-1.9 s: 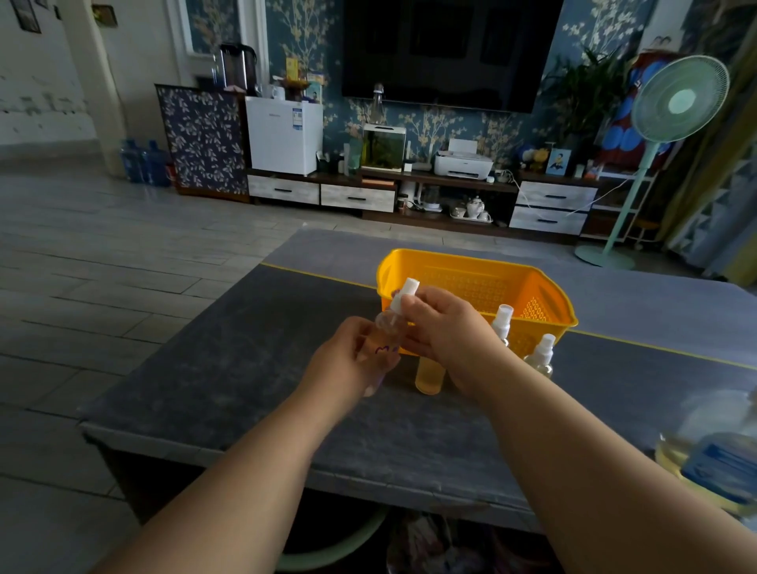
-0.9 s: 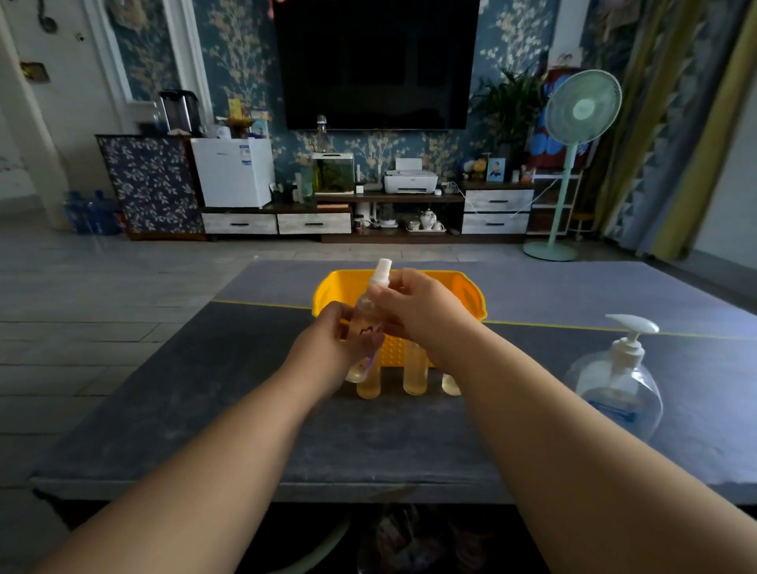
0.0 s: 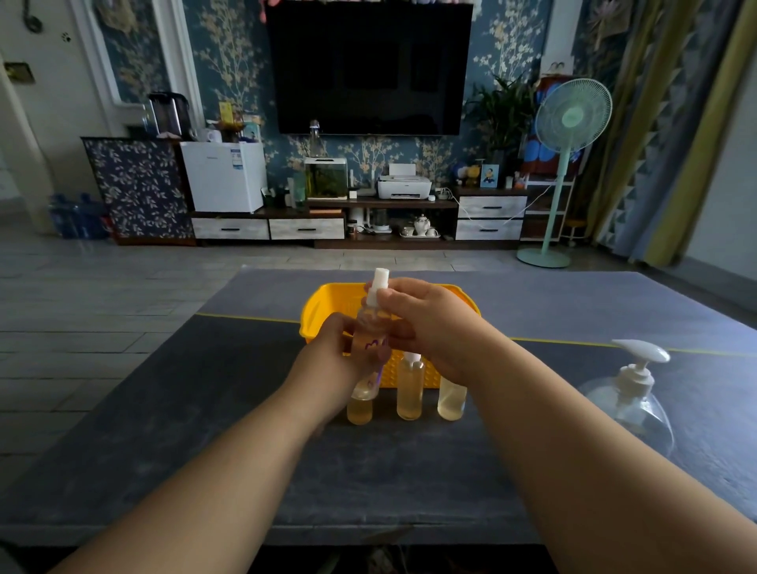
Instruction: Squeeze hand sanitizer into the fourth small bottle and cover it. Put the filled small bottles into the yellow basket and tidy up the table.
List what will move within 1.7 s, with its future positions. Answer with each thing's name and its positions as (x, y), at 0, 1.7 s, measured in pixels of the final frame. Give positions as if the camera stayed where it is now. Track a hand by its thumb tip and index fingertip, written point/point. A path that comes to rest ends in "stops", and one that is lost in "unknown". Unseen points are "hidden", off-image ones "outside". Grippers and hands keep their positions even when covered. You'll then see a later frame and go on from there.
small clear spray bottle with printed design: (371, 331) (435, 344)
left hand: (389, 337)/(369, 325) (432, 343)/(426, 359)
right hand: (377, 289)/(370, 296) (444, 318)/(450, 318)

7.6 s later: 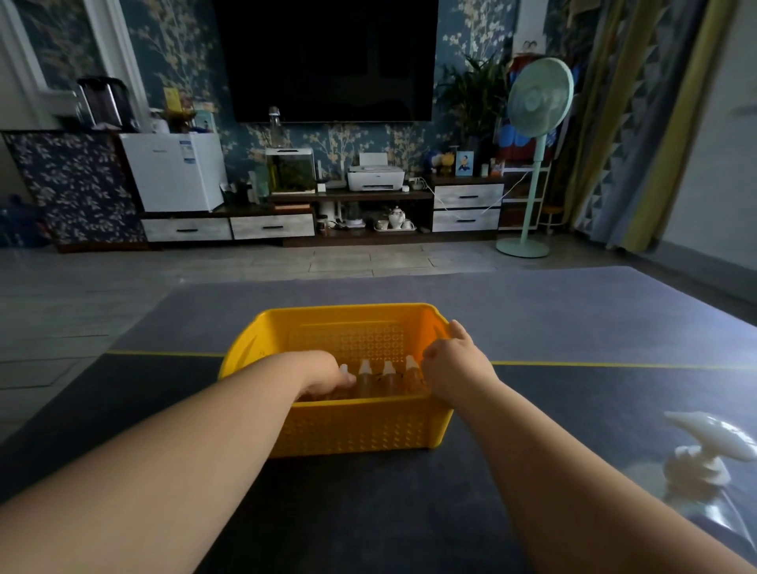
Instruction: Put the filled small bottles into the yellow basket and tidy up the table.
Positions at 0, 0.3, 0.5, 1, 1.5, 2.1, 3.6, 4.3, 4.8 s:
yellow plastic basket: (343, 379) (349, 379) (347, 380) (352, 343) (352, 320) stops
hand sanitizer pump bottle: (692, 503) (692, 503) (692, 503) hidden hidden hidden (674, 525) (524, 368) (470, 305)
left hand: (354, 374)/(329, 373) (278, 342)/(267, 314) (261, 367)/(246, 351) (266, 327)/(254, 316) (271, 302)/(262, 294) (285, 273)/(265, 265) (678, 511)/(576, 442) (532, 351)/(493, 340) (467, 299)/(438, 293)

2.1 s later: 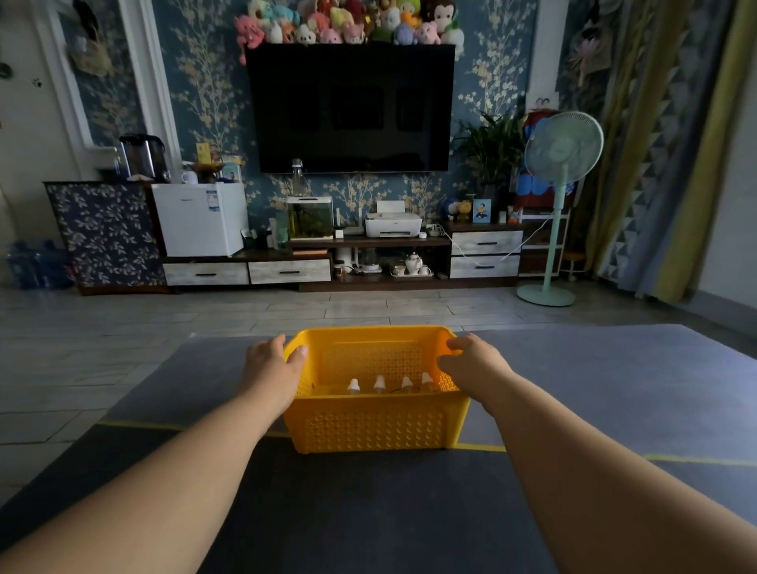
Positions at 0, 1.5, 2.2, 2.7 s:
hand sanitizer pump bottle: hidden outside (600, 475) (514, 378)
left hand: (302, 341)/(281, 329) outside (615, 459)/(554, 433) (512, 372)/(475, 362)
right hand: (446, 355)/(448, 334) outside (640, 504)/(637, 435) (534, 403)/(541, 360)

